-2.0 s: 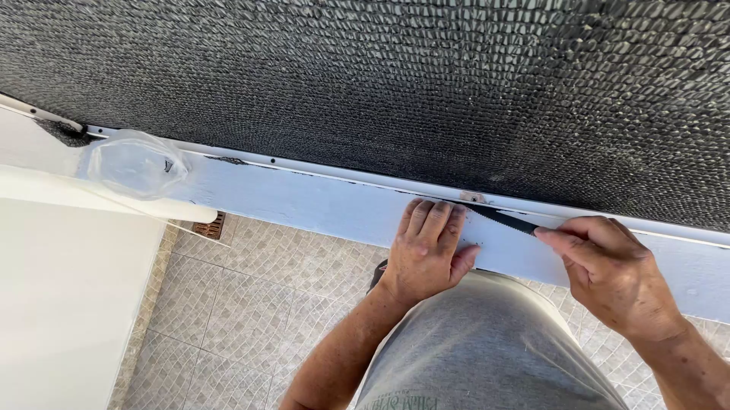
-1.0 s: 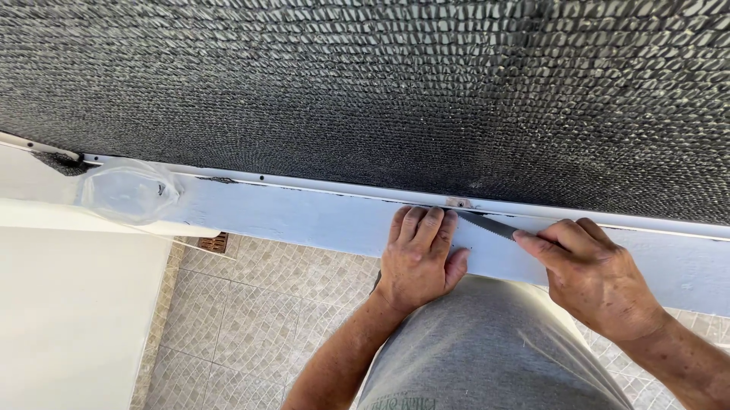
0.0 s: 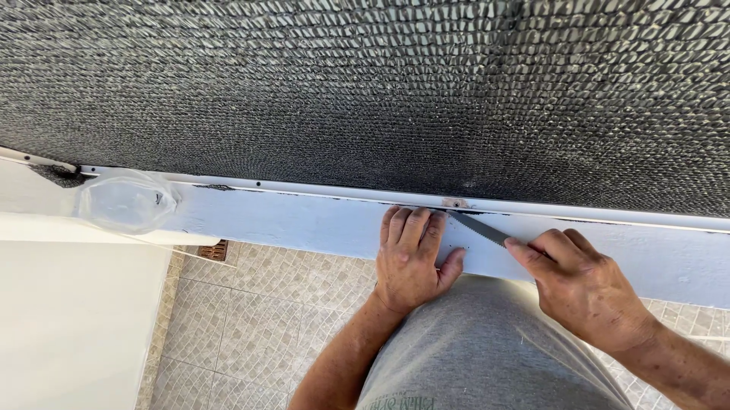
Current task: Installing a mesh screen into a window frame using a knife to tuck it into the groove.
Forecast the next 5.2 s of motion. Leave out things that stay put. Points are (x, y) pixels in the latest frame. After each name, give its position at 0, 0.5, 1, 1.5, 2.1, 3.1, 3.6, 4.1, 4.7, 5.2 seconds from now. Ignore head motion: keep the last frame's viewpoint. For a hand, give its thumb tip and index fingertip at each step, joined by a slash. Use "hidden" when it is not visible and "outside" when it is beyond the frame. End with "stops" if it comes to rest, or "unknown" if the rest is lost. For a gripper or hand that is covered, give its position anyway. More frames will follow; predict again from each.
steel knife: (503, 239) (501, 245) (485, 316) (475, 299) (439, 290) (411, 269) (409, 268) (403, 263) (404, 272) (404, 270)
left hand: (464, 252)/(442, 212) (460, 253)/(442, 213) (440, 252)/(432, 214) (457, 259)/(469, 206) (447, 257)/(462, 215) (416, 222)/(440, 209) (417, 225)/(442, 211) (415, 222)/(443, 213) (417, 227)/(449, 212) (417, 228)/(449, 212)
right hand: (546, 259)/(507, 244) (546, 274)/(506, 249) (485, 302)/(485, 308) (460, 282)/(493, 246) (443, 276)/(473, 253) (413, 248)/(443, 237) (412, 245)/(445, 233) (410, 240)/(444, 227) (410, 250)/(446, 238) (411, 246)/(446, 231)

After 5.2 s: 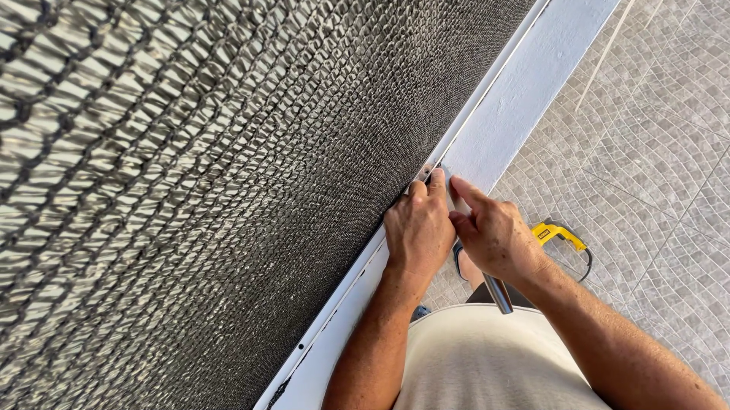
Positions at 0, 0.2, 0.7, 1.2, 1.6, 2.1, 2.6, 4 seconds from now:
steel knife: (470, 235) (470, 235) (466, 236) (466, 240) (465, 240) (463, 245) stops
left hand: (438, 203)/(438, 171) (437, 201)/(437, 171) (433, 202)/(432, 174) (434, 205)/(431, 175) (430, 204)/(429, 180) stops
right hand: (453, 216)/(452, 183) (451, 216)/(444, 185) (445, 218)/(442, 187) (448, 219)/(444, 191) (444, 220)/(438, 189) (449, 228)/(445, 194) (446, 229)/(439, 195) (444, 239)/(436, 201)

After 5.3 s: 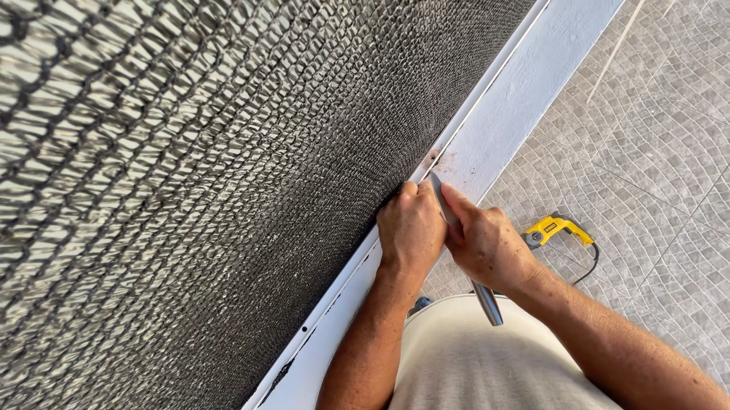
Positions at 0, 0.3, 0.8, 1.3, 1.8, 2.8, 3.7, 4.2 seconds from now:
steel knife: (460, 239) (459, 240) (456, 242) (457, 249) (453, 248) (384, 362) (412, 322) (343, 399)
left hand: (432, 199)/(427, 197) (429, 197)/(426, 198) (431, 196)/(427, 200) (426, 207)/(424, 209) (406, 263)/(405, 248) (347, 370)/(352, 382) outside outside
right hand: (444, 228)/(439, 194) (440, 231)/(438, 196) (443, 231)/(434, 200) (445, 238)/(436, 210) (435, 235)/(436, 199) (392, 370)/(356, 350) (425, 336)/(412, 328) (360, 404)/(334, 393)

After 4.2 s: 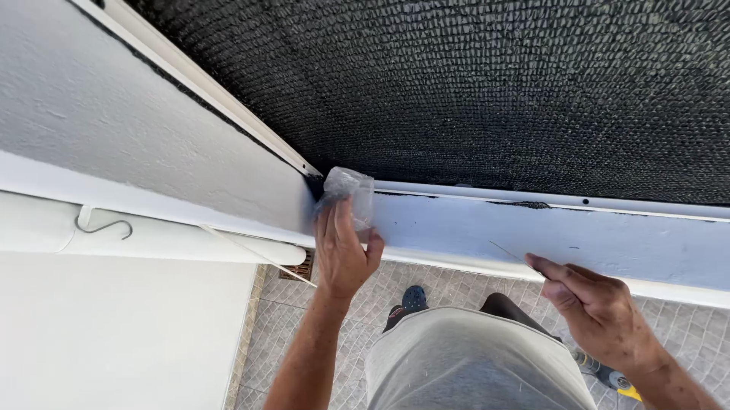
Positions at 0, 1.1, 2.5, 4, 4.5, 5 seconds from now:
steel knife: (538, 270) (620, 242) (539, 216) (538, 208) (536, 206) (520, 212)
left hand: (372, 231)/(348, 196) (513, 215)/(519, 205) (504, 218)/(503, 214) (485, 213)/(489, 211) (488, 206)/(493, 205) (493, 211)/(490, 214)
right hand: (552, 287)/(533, 259) (628, 255)/(624, 230) (537, 220)/(541, 220) (539, 212)/(540, 212) (538, 213)/(539, 210) (511, 214)/(520, 218)

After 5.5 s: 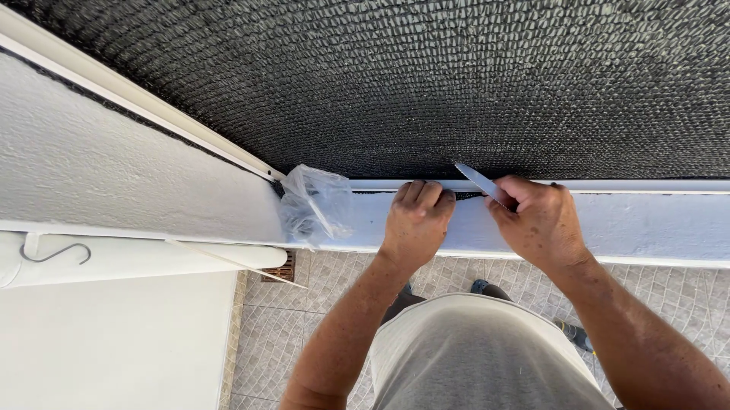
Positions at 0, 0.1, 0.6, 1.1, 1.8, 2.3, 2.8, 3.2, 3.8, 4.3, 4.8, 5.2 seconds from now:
steel knife: (502, 197) (502, 197) (502, 198) (502, 207) (461, 211) (460, 203) (448, 204) (454, 200) (442, 206) stops
left hand: (442, 200)/(445, 201) (444, 198)/(446, 199) (444, 206)/(446, 208) (428, 198)/(439, 206) (438, 207)/(434, 206) (411, 205)/(413, 201) (406, 206)/(407, 204) (405, 200)/(397, 204) (386, 204)/(384, 211) (378, 200)/(382, 199) (372, 203)/(376, 206) (365, 196)/(369, 202)
right hand: (493, 200)/(503, 210) (493, 199)/(502, 208) (496, 204)/(500, 205) (499, 210)/(502, 219) (448, 206)/(449, 196) (453, 206)/(460, 214) (453, 214)/(457, 221) (459, 209)/(459, 219) (448, 210)/(447, 221) (441, 207)/(438, 218) stops

